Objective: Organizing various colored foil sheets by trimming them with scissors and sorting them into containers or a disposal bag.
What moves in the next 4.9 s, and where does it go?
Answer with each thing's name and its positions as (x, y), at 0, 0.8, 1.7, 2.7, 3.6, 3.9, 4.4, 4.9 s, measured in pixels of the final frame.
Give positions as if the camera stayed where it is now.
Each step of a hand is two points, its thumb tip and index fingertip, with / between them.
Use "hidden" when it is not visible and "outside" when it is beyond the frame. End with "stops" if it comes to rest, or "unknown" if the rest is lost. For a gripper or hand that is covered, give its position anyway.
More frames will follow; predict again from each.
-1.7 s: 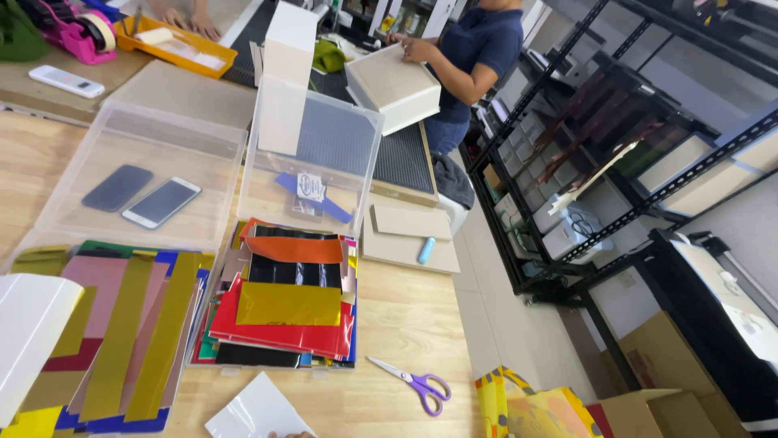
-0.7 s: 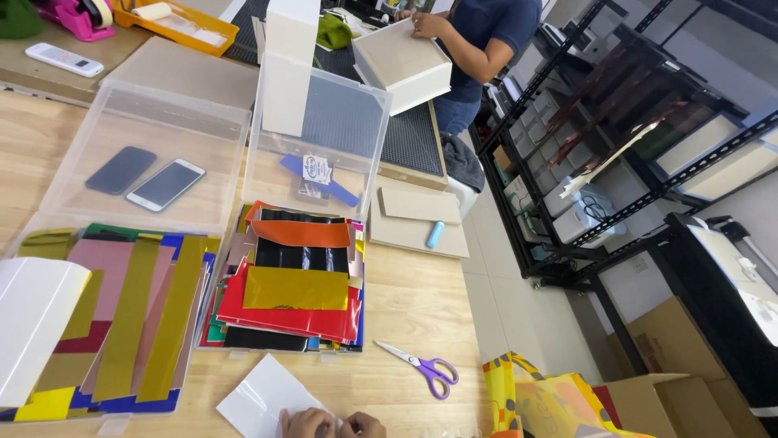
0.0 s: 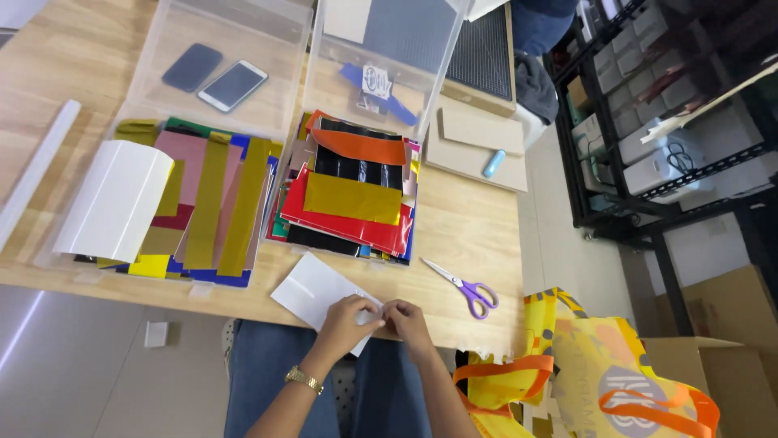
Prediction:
small white glossy sheet: (326, 303) (334, 299) (365, 297) (366, 305) (369, 306) (363, 302) (369, 302) (372, 298)
left hand: (382, 322)/(378, 315) (366, 308)/(368, 309) (304, 284)/(302, 294) (320, 277)/(361, 277) (372, 323)/(375, 291) (365, 326)/(367, 289) (374, 319)/(367, 287) (365, 317)/(367, 284)
right hand: (388, 312)/(382, 315) (392, 308)/(388, 312) (415, 286)/(414, 284) (388, 328)/(382, 312) (416, 330)/(418, 317) (384, 320)/(375, 299) (390, 312)/(391, 292) (357, 293)/(353, 274)

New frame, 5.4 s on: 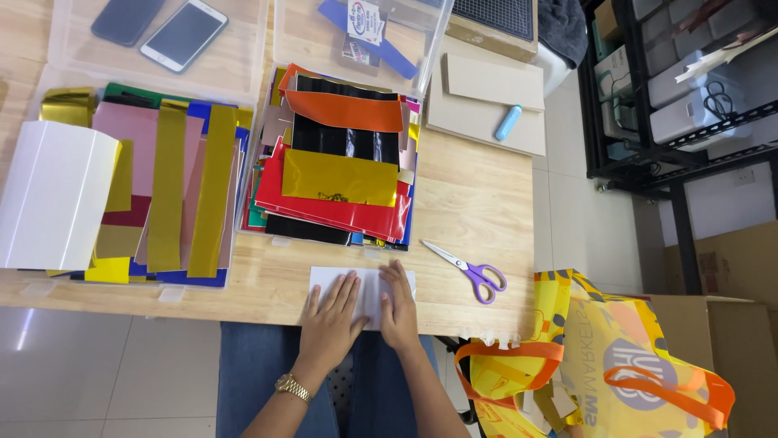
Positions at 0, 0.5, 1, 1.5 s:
small white glossy sheet: (363, 298) (366, 305) (353, 343) (372, 346)
left hand: (368, 318)/(359, 278) (368, 350)/(374, 297) (348, 354)/(369, 361) (324, 359)/(305, 282)
right hand: (384, 291)/(376, 275) (421, 285)/(417, 269) (385, 346)/(378, 326) (404, 357)/(403, 338)

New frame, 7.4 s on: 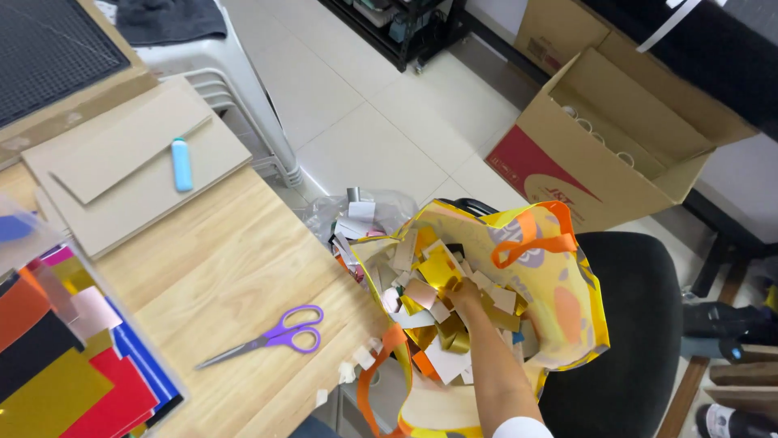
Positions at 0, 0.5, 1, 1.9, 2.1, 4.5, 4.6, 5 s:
gold foil piece: (439, 265) (430, 273) (432, 324) (295, 373) (306, 352) outside outside outside
right hand: (443, 285)/(459, 276) (441, 292)/(450, 289) (464, 309)/(459, 304) (443, 277)/(439, 266) (437, 268)/(428, 273) unknown

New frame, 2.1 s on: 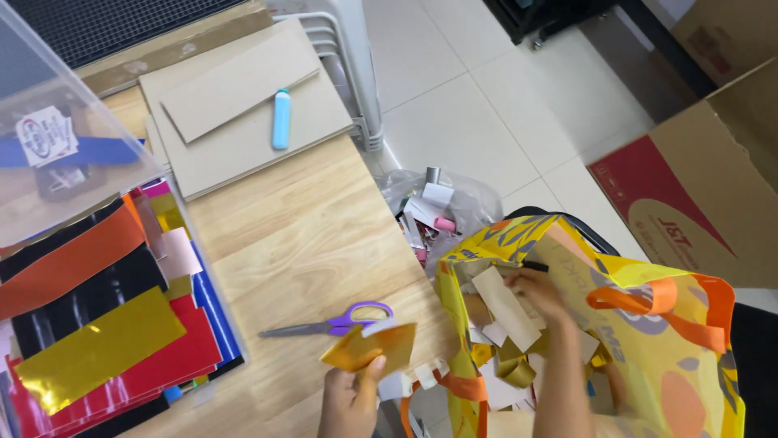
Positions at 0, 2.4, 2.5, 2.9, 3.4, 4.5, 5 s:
gold foil piece: (370, 347) outside outside stops
left hand: (379, 359)/(382, 350) outside outside outside outside outside outside

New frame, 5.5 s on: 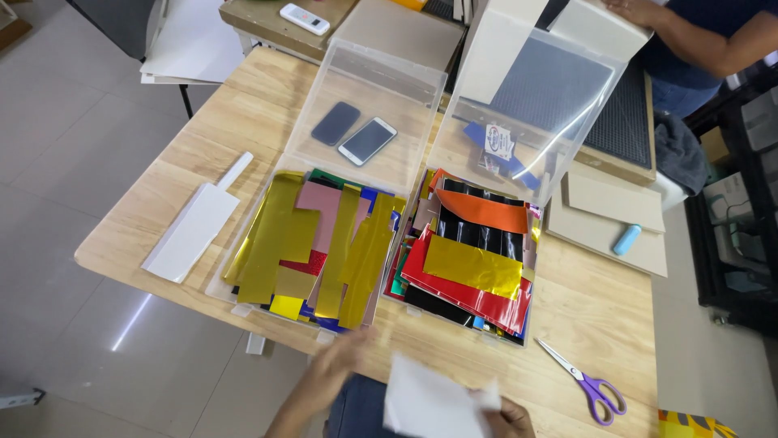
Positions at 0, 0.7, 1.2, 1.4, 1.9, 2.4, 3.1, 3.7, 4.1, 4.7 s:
large curled white sheet: (435, 402) (460, 347) (471, 344) (481, 343) (481, 342) (424, 260) (369, 239) (375, 241) (368, 255) (369, 262)
gold foil piece: (366, 271) (366, 271) (374, 237) (373, 230) (365, 230) (344, 228) (329, 211) (353, 242) (342, 266) (342, 266)
left hand: (362, 353)/(378, 331) (388, 279)/(364, 247) (392, 260)/(358, 250) (386, 261)/(357, 249) (389, 274)/(355, 254) (355, 248)/(348, 263) (337, 240)/(336, 255) (358, 256)/(335, 249) (295, 242)/(262, 219) (304, 249)/(291, 222)
right hand: (478, 401)/(472, 392) (486, 380)/(488, 364) (493, 382)/(491, 372) (502, 387)/(504, 375) (501, 383)/(505, 370) (434, 292)/(436, 275) (391, 261)/(398, 231) (363, 272)/(376, 246) (357, 292)/(368, 271) (381, 343)/(378, 321)

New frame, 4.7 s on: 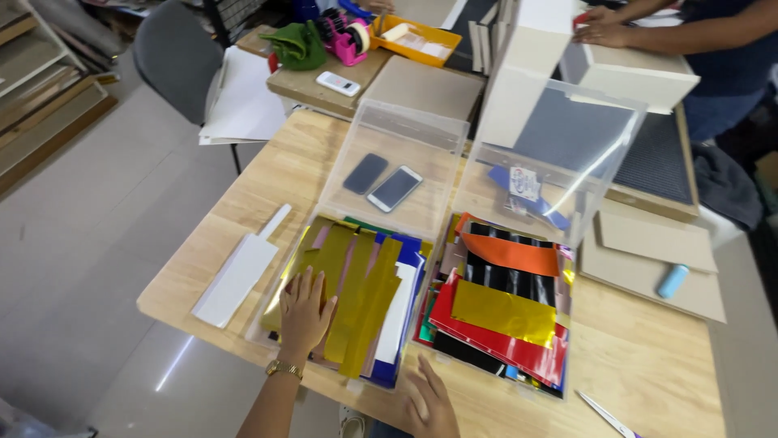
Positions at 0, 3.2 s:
left hand: (334, 298)/(322, 273) outside
right hand: (408, 396)/(405, 372) outside

